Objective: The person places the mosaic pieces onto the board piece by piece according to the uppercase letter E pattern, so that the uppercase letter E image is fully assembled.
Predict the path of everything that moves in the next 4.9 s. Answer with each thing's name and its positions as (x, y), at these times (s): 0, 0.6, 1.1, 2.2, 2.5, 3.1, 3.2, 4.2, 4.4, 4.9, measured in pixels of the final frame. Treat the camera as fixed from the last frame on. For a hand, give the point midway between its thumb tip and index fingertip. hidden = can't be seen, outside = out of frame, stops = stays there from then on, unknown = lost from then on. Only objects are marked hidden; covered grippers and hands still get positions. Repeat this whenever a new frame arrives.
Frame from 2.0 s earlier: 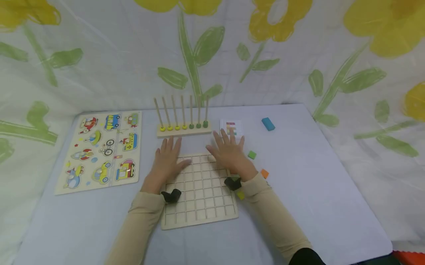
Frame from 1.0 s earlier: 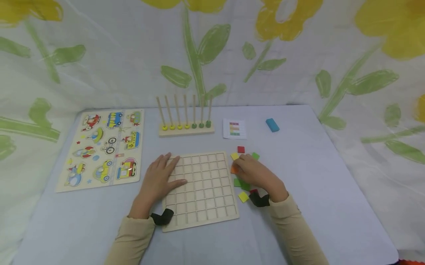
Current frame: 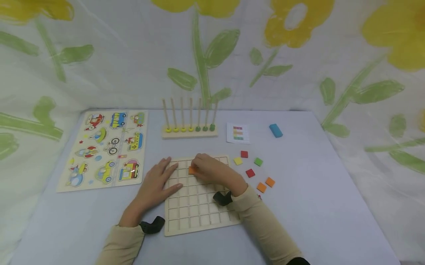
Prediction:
yellow square tile: (238, 160) (238, 160) (238, 160) (238, 161) (238, 161) (217, 165) (212, 167) (199, 171) stops
right hand: (190, 171) (189, 172) (190, 172) (236, 161) (235, 162) (216, 168) (211, 169) (199, 172) stops

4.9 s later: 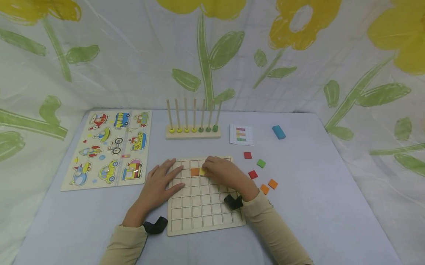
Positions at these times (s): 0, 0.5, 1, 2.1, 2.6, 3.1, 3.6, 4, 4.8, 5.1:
red square tile: (248, 155) (247, 156) (247, 155) (215, 171) stops
right hand: (202, 172) (238, 158) (245, 157) (215, 174) (212, 172) (210, 173) (229, 166) (257, 165) (257, 164) (253, 163)

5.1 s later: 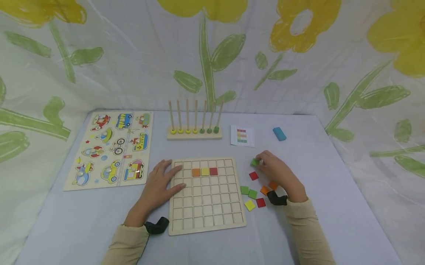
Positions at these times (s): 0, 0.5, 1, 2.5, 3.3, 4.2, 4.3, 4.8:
green square tile: (255, 163) (227, 166) (201, 178) (196, 182) stops
red square tile: (254, 176) (254, 176) (254, 176) (254, 176) (253, 175) (251, 172) (249, 172) (219, 179)
right hand: (254, 164) (226, 169) (200, 180) (196, 181) (250, 173) (249, 175) (245, 175) (217, 183)

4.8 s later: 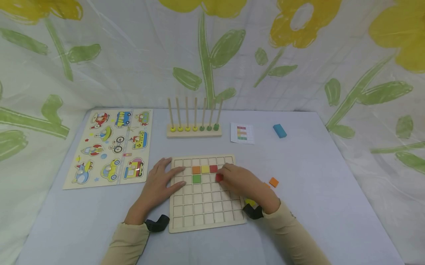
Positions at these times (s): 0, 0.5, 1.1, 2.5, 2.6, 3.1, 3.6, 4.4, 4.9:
red square tile: (219, 177) (201, 187) (196, 188) stops
orange square tile: (274, 182) (274, 182) (274, 182) (274, 182) (274, 182) (273, 181) (271, 177) (225, 177) (209, 187)
right hand: (217, 181) (199, 188) (194, 190) (269, 180) (274, 182) (272, 185) (269, 180) (223, 180) (207, 188)

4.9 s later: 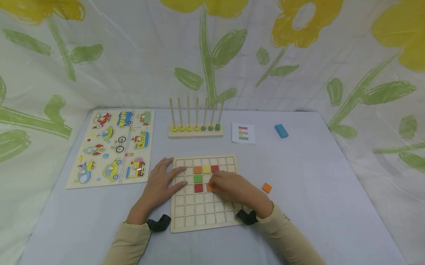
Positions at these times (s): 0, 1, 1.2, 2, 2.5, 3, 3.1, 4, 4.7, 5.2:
orange square tile: (267, 188) (267, 188) (267, 188) (267, 186) (267, 185) (250, 179) (243, 181) (216, 186) stops
right hand: (208, 188) (206, 188) (216, 184) (264, 190) (264, 189) (248, 184) (241, 185) (214, 189) (214, 188) (230, 183)

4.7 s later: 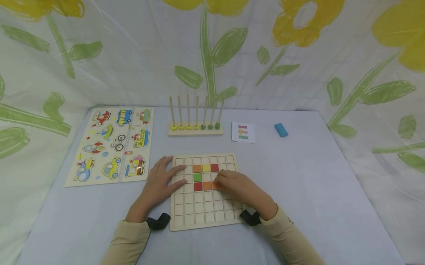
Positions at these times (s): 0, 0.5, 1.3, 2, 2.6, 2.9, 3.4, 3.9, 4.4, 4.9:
green square tile: hidden hidden (253, 190) (254, 184) (225, 189) (210, 194) (207, 195) (199, 196) stops
right hand: (213, 187) (230, 182) (252, 192) (251, 187) (222, 192) (208, 197) (202, 197) (195, 198) (193, 198) (191, 199)

